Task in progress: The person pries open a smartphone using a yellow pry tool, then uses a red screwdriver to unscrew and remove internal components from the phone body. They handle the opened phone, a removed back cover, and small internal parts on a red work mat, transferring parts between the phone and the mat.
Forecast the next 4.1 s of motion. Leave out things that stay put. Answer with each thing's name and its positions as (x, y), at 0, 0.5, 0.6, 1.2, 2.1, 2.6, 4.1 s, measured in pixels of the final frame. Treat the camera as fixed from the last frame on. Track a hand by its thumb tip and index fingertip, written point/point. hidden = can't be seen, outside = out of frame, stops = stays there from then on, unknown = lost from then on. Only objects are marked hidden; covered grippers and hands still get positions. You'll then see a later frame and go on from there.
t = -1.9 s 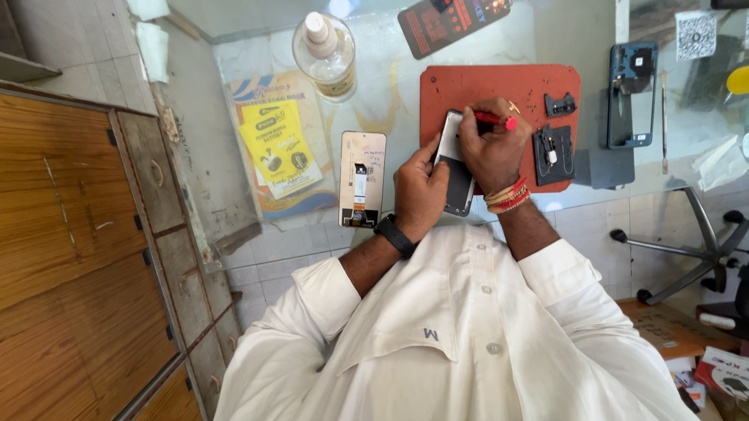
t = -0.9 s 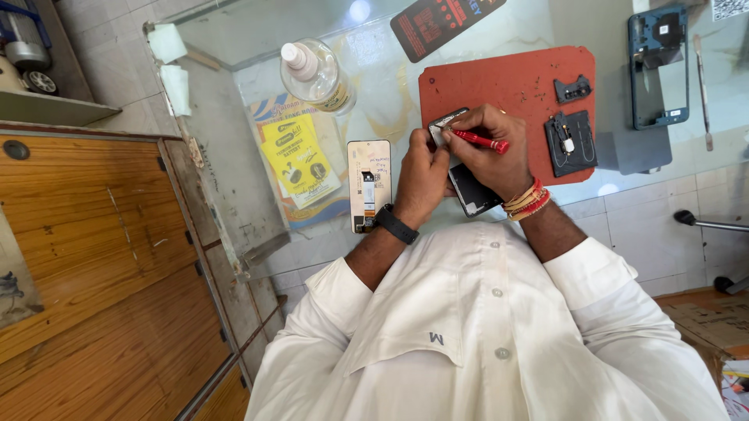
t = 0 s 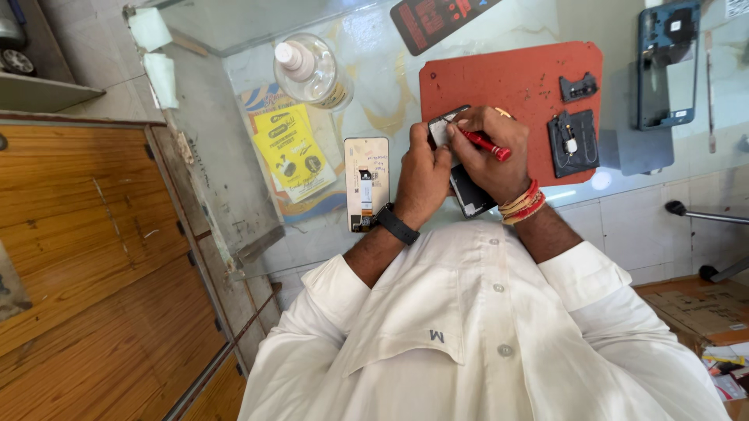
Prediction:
red screwdriver: (479, 139) (493, 133) (493, 134) (471, 144) (473, 143) (487, 136) (493, 136)
right hand: (448, 130)/(466, 131) (469, 114)/(482, 118) (467, 117)/(480, 120) (442, 136)/(454, 131) (444, 131)/(463, 134) (464, 118)/(477, 124) (467, 117)/(482, 124)

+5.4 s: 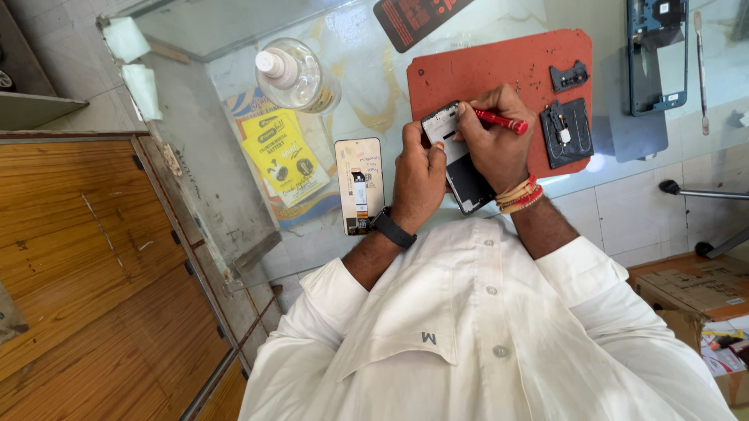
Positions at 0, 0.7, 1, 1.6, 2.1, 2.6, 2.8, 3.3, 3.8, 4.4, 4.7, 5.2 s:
opened smartphone body: (458, 158) (458, 158) (458, 158) (457, 157) (456, 149) (432, 123) (433, 124) (434, 126) (437, 128) (441, 125) (445, 126) (449, 124)
red screwdriver: (494, 119) (486, 129) (490, 124) (497, 117) (522, 126) (513, 185) (510, 185) (511, 189) (511, 191) (497, 153) (516, 182) (516, 176)
left hand: (439, 139)/(428, 123) (438, 142)/(428, 125) (438, 143)/(426, 126) (437, 141)/(426, 123) (437, 140)/(424, 124) (425, 121)/(393, 96) (425, 121)/(393, 96) (426, 124)/(396, 99) (431, 125)/(396, 98) (437, 127)/(406, 99) (440, 123)/(407, 97) (444, 119)/(409, 91)
right hand: (461, 105)/(477, 113) (451, 119)/(466, 119) (457, 110)/(471, 115) (464, 100)/(478, 110) (486, 97)/(501, 107) (492, 167)/(503, 167) (490, 167)/(503, 169) (491, 170)/(502, 173) (488, 167)/(502, 172) (475, 137)/(488, 137) (492, 162)/(503, 163) (490, 153)/(502, 153)

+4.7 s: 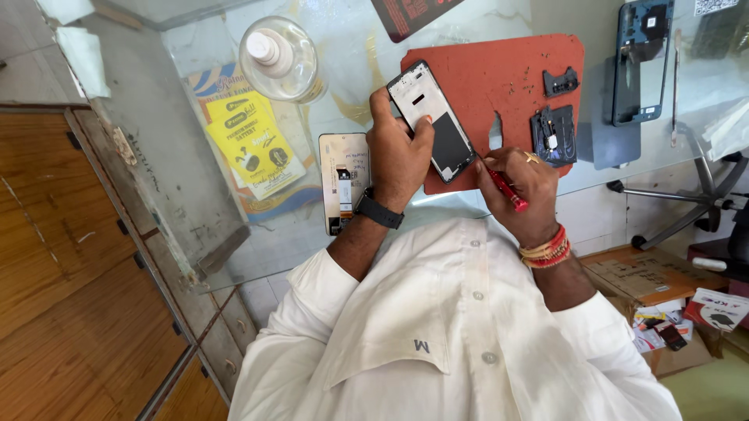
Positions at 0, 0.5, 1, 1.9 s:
opened smartphone body: (431, 122) (435, 120) (435, 118) (431, 146)
red screwdriver: (501, 184) (501, 177) (494, 167) (500, 215)
left hand: (425, 119)/(392, 87) (431, 114)/(395, 82) (431, 113)/(398, 81) (427, 143)/(400, 110)
right hand: (478, 162)/(489, 164) (476, 153)/(488, 154) (470, 141)/(482, 143) (479, 197)/(493, 199)

